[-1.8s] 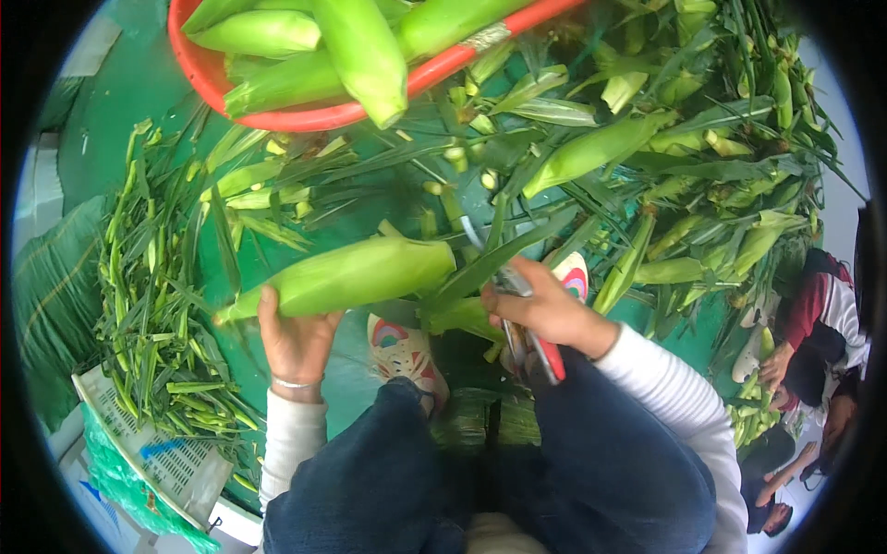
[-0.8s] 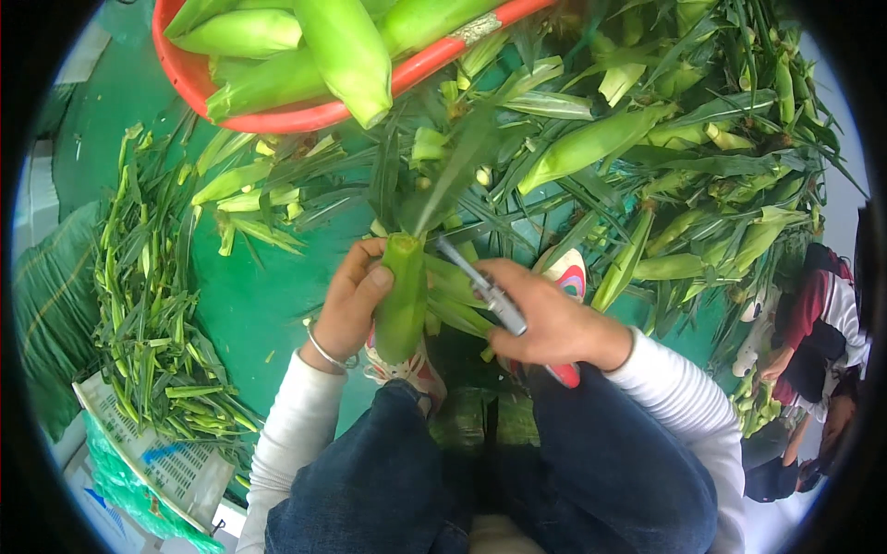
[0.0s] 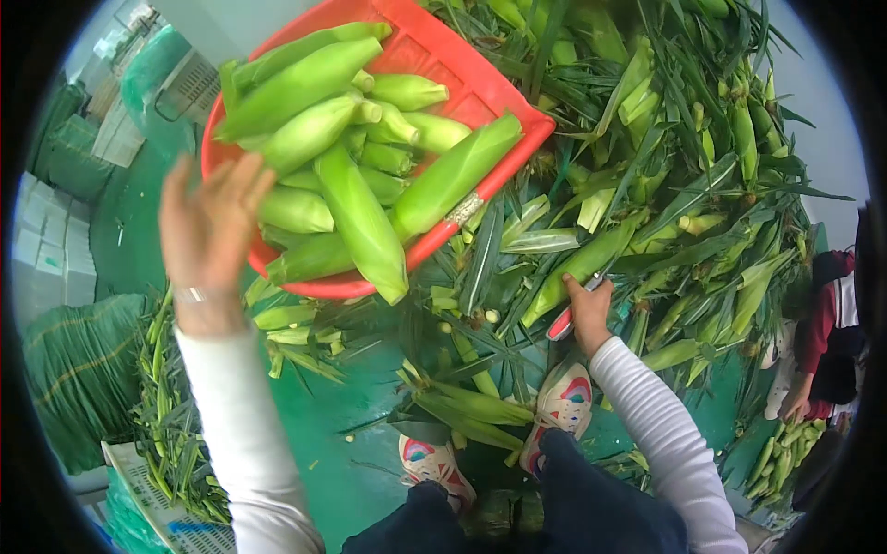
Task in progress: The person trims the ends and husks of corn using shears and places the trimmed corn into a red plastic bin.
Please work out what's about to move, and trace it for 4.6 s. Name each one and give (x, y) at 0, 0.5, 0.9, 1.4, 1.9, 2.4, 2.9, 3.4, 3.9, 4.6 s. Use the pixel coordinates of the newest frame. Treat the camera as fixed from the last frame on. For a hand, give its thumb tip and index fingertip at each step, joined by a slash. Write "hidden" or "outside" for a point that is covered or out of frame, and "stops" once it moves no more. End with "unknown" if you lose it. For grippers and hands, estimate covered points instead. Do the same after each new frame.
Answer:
red-handled shears: (578, 302) (510, 406) (499, 414) (503, 420) (495, 397) (513, 421) (516, 407) (521, 373) (671, 339) (642, 257)
ear of corn in green husk: (582, 269) (448, 388) (415, 413) (378, 384) (394, 405) (364, 399) (421, 419) (425, 430) (417, 302) (412, 122)
left hand: (188, 158)/(234, 158) (460, 389)/(458, 378) (390, 403)/(406, 381) (339, 391)/(346, 379) (343, 402)/(357, 384) (342, 389)/(361, 375) (435, 418)/(421, 398) (407, 390)/(441, 393) (227, 247)/(224, 225) (421, 369)/(428, 360)
right hand: (565, 276)/(591, 276) (488, 437)/(497, 385) (496, 437)/(485, 410) (496, 445)/(492, 413) (475, 418)/(480, 379) (512, 444)/(501, 402) (502, 432)/(500, 407) (506, 389)/(507, 368) (657, 344)/(676, 324) (637, 233)/(658, 247)

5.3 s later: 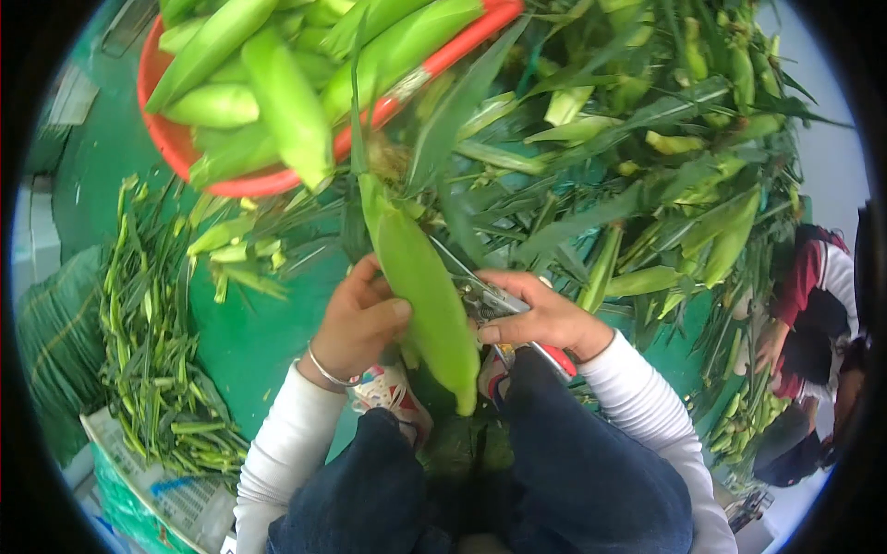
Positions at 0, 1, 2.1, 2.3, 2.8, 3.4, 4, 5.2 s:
red-handled shears: (499, 301) (438, 312) (469, 298) (429, 333) (500, 290) outside (531, 284) (492, 320)
ear of corn in green husk: (420, 298) (320, 319) (352, 322) (382, 344) (232, 134) outside stops
ear of corn in green husk: hidden hidden hidden hidden hidden hidden (490, 172) (400, 298)
left hand: (404, 311)/(409, 256) (289, 309)/(309, 305) (360, 315)/(351, 301) (354, 296)/(396, 311) (125, 91)/(144, 61) (220, 165)/(231, 151) (497, 271)/(475, 222) (223, 330)/(209, 324)
right hand: (481, 333)/(462, 288) (422, 330)/(430, 297) (451, 329)/(448, 297) (422, 350)/(415, 313) (479, 313)/(488, 296) unknown

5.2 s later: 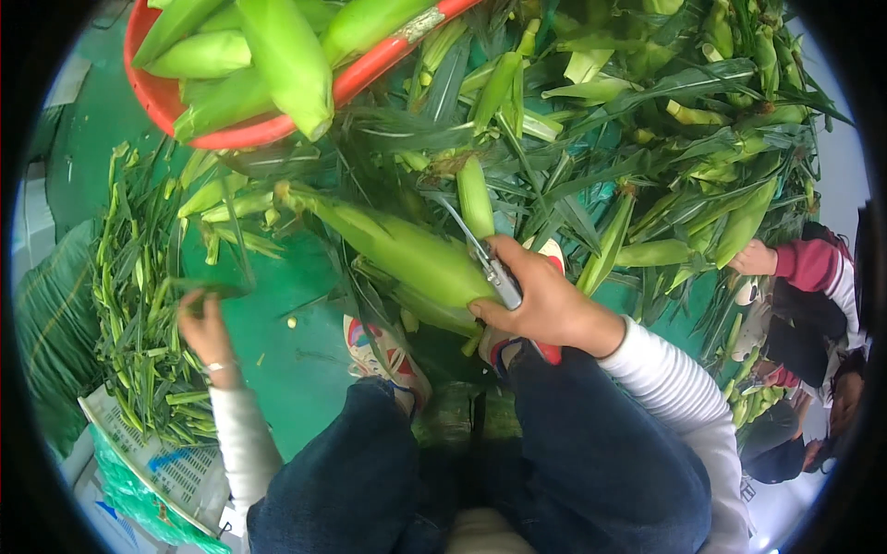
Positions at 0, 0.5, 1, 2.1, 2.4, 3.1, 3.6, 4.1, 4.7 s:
red-handled shears: (502, 283) (465, 304) (475, 275) (495, 253) (441, 306) (479, 312) (511, 197) outside (396, 83)
red plastic bin: (277, 58) (277, 58) (277, 58) (277, 58) (277, 58) (277, 58) (277, 58) outside outside
ear of corn in green husk: (402, 255) (302, 264) (315, 281) (357, 297) (389, 310) (420, 254) (431, 183) outside outside
left hand: (212, 293)/(198, 286) (254, 280)/(263, 247) (252, 275)/(287, 249) (365, 290)/(376, 274) (321, 225)/(337, 214) (433, 329)/(430, 327) (204, 195)/(178, 123) unknown
right hand: (476, 316)/(477, 263) (452, 332)/(444, 294) (448, 298)/(450, 250) (469, 289)/(465, 244) (418, 359)/(427, 280) (433, 351)/(431, 267) (442, 247)/(468, 167) outside (400, 51)/(390, 53)

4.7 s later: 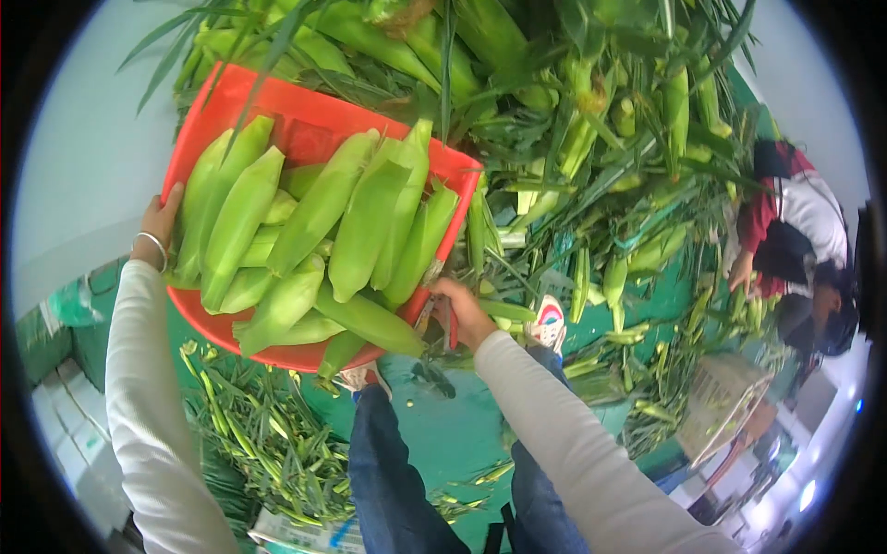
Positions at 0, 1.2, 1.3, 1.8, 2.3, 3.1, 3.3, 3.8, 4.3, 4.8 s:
red-handled shears: (441, 307) outside outside (742, 500) (788, 425) (763, 343) (766, 339) (795, 324) (805, 323) hidden
red plastic bin: (319, 222) (637, 454) (654, 474) (702, 481) (784, 340) (756, 280) (752, 275) (783, 251) (794, 257) (814, 232)
ear of corn in green husk: (243, 224) (695, 489) (710, 494) (738, 470) (819, 329) (782, 274) (775, 268) hidden hidden hidden
ear of corn in green husk: (402, 201) (684, 510) (687, 528) (728, 531) (804, 387) (782, 319) (780, 315) hidden hidden hidden
ear of corn in green husk: (323, 202) (704, 496) (711, 506) (739, 500) (817, 354) (787, 294) (781, 290) hidden hidden hidden
ear of corn in green husk: (367, 229) (675, 513) (683, 528) (723, 523) (807, 378) (782, 312) (776, 309) hidden hidden hidden
left hand: (179, 184)/(169, 194) (732, 428)/(712, 421) (747, 436)/(734, 424) (769, 430)/(761, 417) (836, 289)/(828, 278) (803, 244)/(793, 249) (789, 262)/(778, 264) (828, 238)/(823, 232) (837, 243)/(835, 241) (857, 244)/(857, 242)
right hand: (431, 286)/(422, 282) outside outside outside (792, 420)/(788, 415) (767, 338)/(760, 336) (770, 335)/(763, 333) (797, 318)/(796, 313) (807, 316)/(804, 312) (817, 300)/(814, 294)

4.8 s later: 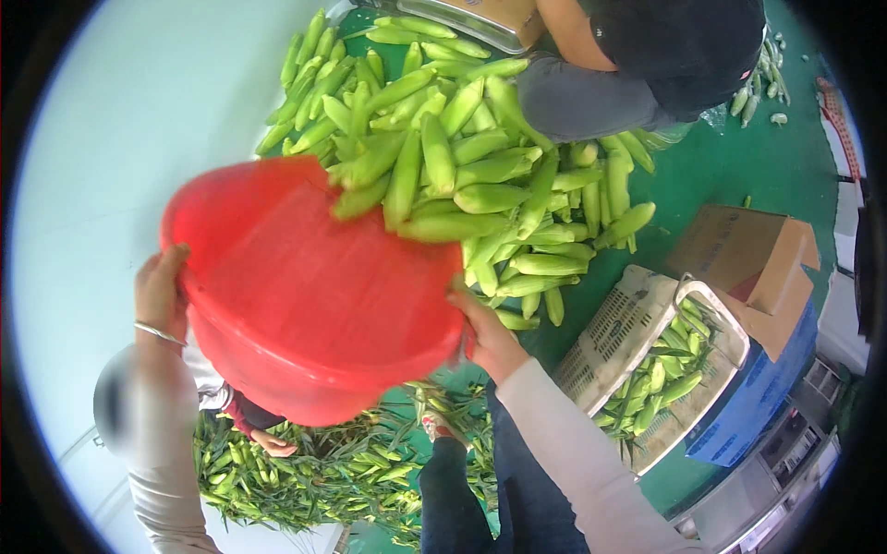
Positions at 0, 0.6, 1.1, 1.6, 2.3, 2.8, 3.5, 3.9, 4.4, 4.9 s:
red-handled shears: hidden hidden hidden (480, 550) outside (426, 553) (477, 518) (514, 516) (553, 511) hidden
red plastic bin: (316, 284) (370, 316) (422, 539) outside (364, 539) (365, 524) (383, 490) stops
left hand: (184, 249)/(185, 259) (365, 541)/(334, 538) outside outside outside (408, 553)/(394, 545) (375, 504)/(364, 497) (393, 529)/(385, 525) (343, 514)/(336, 511) (349, 509)/(346, 504)
right hand: (452, 298)/(440, 294) (530, 381)/(517, 358) (512, 494)/(511, 490) (465, 553)/(470, 536) outside (412, 548)/(415, 538) (468, 512)/(474, 505) (527, 509)/(546, 507) (543, 506)/(566, 498) (496, 504)/(510, 494)

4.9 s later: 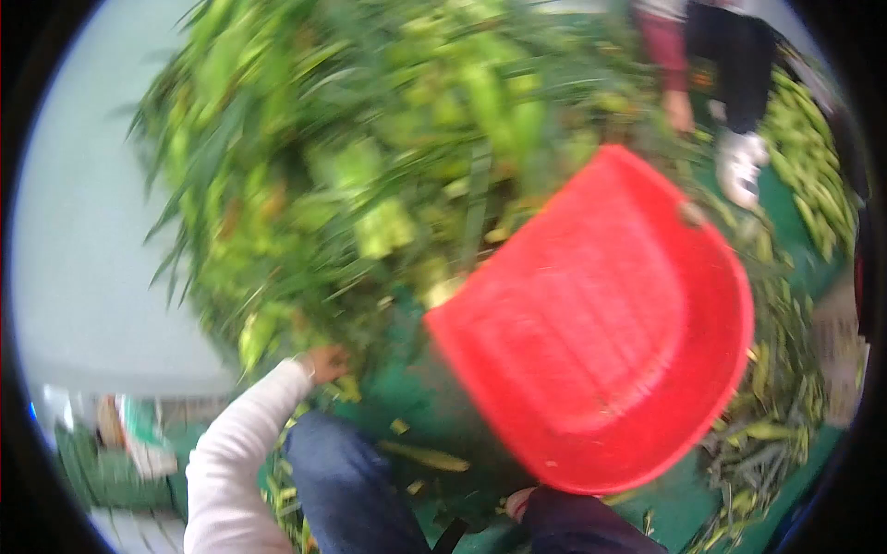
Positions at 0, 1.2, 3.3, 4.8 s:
ear of corn in green husk: hidden (287, 456) hidden (380, 427)
left hand: (346, 373)/(345, 360) (284, 468)/(303, 467) (345, 434)/(349, 413) (328, 410)/(344, 423)

